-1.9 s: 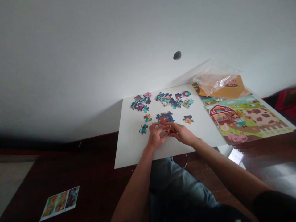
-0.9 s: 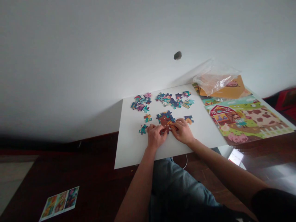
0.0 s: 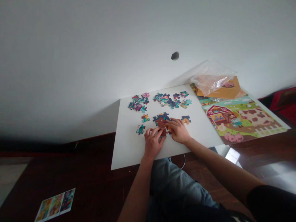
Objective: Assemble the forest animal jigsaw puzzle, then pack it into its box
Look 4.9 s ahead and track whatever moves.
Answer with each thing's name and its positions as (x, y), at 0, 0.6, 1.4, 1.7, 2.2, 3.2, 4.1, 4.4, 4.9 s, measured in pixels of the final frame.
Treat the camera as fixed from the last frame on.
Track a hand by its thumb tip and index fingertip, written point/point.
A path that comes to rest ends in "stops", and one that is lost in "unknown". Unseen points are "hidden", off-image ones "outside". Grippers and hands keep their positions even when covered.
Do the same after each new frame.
partly assembled bear puzzle section: (162, 121) (162, 121) (162, 121) (162, 121) (164, 122) (167, 131) stops
navy jigsaw piece with orange animal: (186, 120) (186, 120) (186, 120) (186, 120) (186, 120) (183, 121) (180, 128) (174, 119) (167, 118)
right hand: (172, 130)/(165, 125) (170, 130)/(165, 126) (170, 131)/(164, 126) (170, 131)/(165, 127) (169, 141)/(165, 129) (184, 131)/(181, 120) (182, 132)/(180, 124) (174, 122)/(173, 115) (168, 119)/(165, 117)

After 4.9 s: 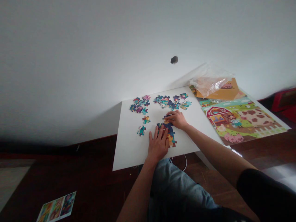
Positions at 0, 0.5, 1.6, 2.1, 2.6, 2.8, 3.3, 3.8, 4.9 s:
teal and orange jigsaw piece with yellow plant: (146, 120) (146, 120) (145, 120) (173, 133) (177, 140) (177, 140) (178, 139) (182, 141) (177, 143)
right hand: (168, 120)/(165, 118) (167, 120)/(164, 119) (146, 124)/(146, 117) (173, 127)/(171, 126) (176, 135)/(178, 134) (176, 136)/(179, 135) (176, 140)/(174, 132) (179, 145)/(176, 137) (174, 145)/(171, 139)

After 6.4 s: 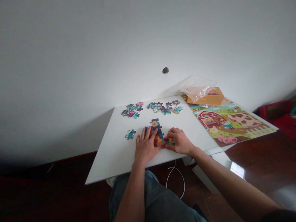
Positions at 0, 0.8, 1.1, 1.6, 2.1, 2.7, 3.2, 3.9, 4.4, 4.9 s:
teal and orange jigsaw piece with yellow plant: (170, 142) (170, 143) (169, 143) (169, 142) (169, 142) (170, 142) (186, 131) stops
purple, pink and teal jigsaw piece: (176, 102) (176, 102) (176, 102) (176, 102) (176, 102) (176, 102) (176, 102) (174, 98) (171, 139) (170, 140)
left hand: (163, 143)/(157, 129) (161, 142)/(158, 130) (161, 142)/(158, 129) (160, 140)/(158, 130) (160, 141)/(157, 129) (160, 140)/(157, 130) (158, 140)/(155, 130) (158, 141)/(155, 130) (155, 139)/(155, 130) (156, 139)/(155, 130)
right hand: (166, 147)/(166, 140) (167, 148)/(166, 141) (167, 149)/(165, 139) (166, 147)/(165, 139) (166, 148)/(164, 136) (167, 149)/(165, 136) (182, 122)/(179, 120) (173, 99)/(174, 98) (177, 141)/(166, 127) (174, 141)/(165, 132)

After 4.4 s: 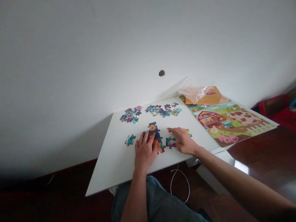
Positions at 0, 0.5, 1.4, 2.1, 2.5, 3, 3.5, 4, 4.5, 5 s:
partly assembled bear puzzle section: (156, 138) (156, 138) (156, 138) (156, 138) (156, 138) (150, 136) (147, 136) stops
navy jigsaw piece with orange animal: (153, 126) (153, 126) (153, 126) (153, 126) (153, 126) (149, 128) (145, 129) stops
teal and orange jigsaw piece with yellow plant: (188, 133) (188, 133) (188, 133) (188, 133) (188, 133) (185, 134) (171, 140) (170, 151) (166, 151) (163, 147)
purple, pink and teal jigsaw piece: (171, 142) (171, 144) (173, 145) (172, 149) (171, 148) (169, 146) (169, 146) (171, 144) (172, 146) (176, 143)
left hand: (156, 143)/(155, 134) (156, 143)/(155, 134) (156, 143)/(155, 134) (155, 144)/(155, 135) (155, 145)/(155, 136) (159, 150)/(164, 143) (161, 150)/(160, 136) (166, 155)/(169, 149) (165, 156)/(167, 149) (163, 151)/(165, 144)
right hand: (178, 144)/(166, 130) (175, 145)/(165, 135) (171, 150)/(169, 141) (173, 153)/(172, 143) (171, 152)/(170, 143) (185, 137)/(183, 132) (172, 140)/(170, 132) (175, 154)/(170, 141) (174, 153)/(170, 140) (178, 147)/(173, 141)

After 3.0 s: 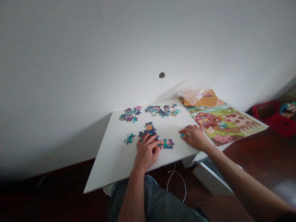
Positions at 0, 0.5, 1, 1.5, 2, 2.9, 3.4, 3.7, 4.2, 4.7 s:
teal and orange jigsaw piece with yellow plant: (183, 134) (169, 138) (168, 149) (164, 149) (162, 145) (165, 145) (161, 145) (164, 150) (162, 153) (161, 154)
purple, pink and teal jigsaw piece: (168, 144) (168, 144) (170, 142) (170, 144) (175, 141) (173, 143) (169, 143) (170, 147) (169, 151) (168, 152)
left hand: (158, 148)/(163, 142) (160, 148)/(159, 134) (165, 153)/(167, 148) (164, 154)/(165, 147) (161, 149)/(163, 143) (161, 150)/(164, 144) (148, 143)/(154, 137) (152, 143)/(158, 139) (157, 144)/(159, 138) (157, 144)/(158, 139)
right hand: (183, 137)/(181, 131) (170, 139)/(168, 131) (173, 152)/(169, 140) (172, 152)/(169, 139) (176, 146)/(171, 140) (172, 149)/(168, 145) (172, 152)/(165, 147) (172, 152)/(166, 151) (173, 155)/(162, 152) (173, 155)/(161, 153)

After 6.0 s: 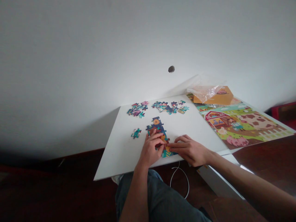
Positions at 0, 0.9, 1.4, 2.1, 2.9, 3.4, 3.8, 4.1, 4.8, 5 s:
purple, pink and teal jigsaw piece: (175, 150) (177, 148) stops
left hand: (162, 145)/(165, 146) (166, 147)/(166, 147) (166, 148)/(167, 138) (166, 147)/(166, 146) (165, 145)/(168, 143) (139, 138)/(138, 136) (133, 139)/(131, 134) (139, 131)/(136, 128) (138, 117)/(131, 113) (142, 115)/(138, 111)
right hand: (181, 155)/(168, 151) (180, 153)/(174, 149) (181, 151)/(175, 149) (181, 148)/(174, 146) (180, 148)/(177, 149) (182, 118)/(182, 120) (165, 124)/(164, 124) (166, 120)/(164, 121) (167, 119)/(163, 120) (167, 113)/(165, 109)

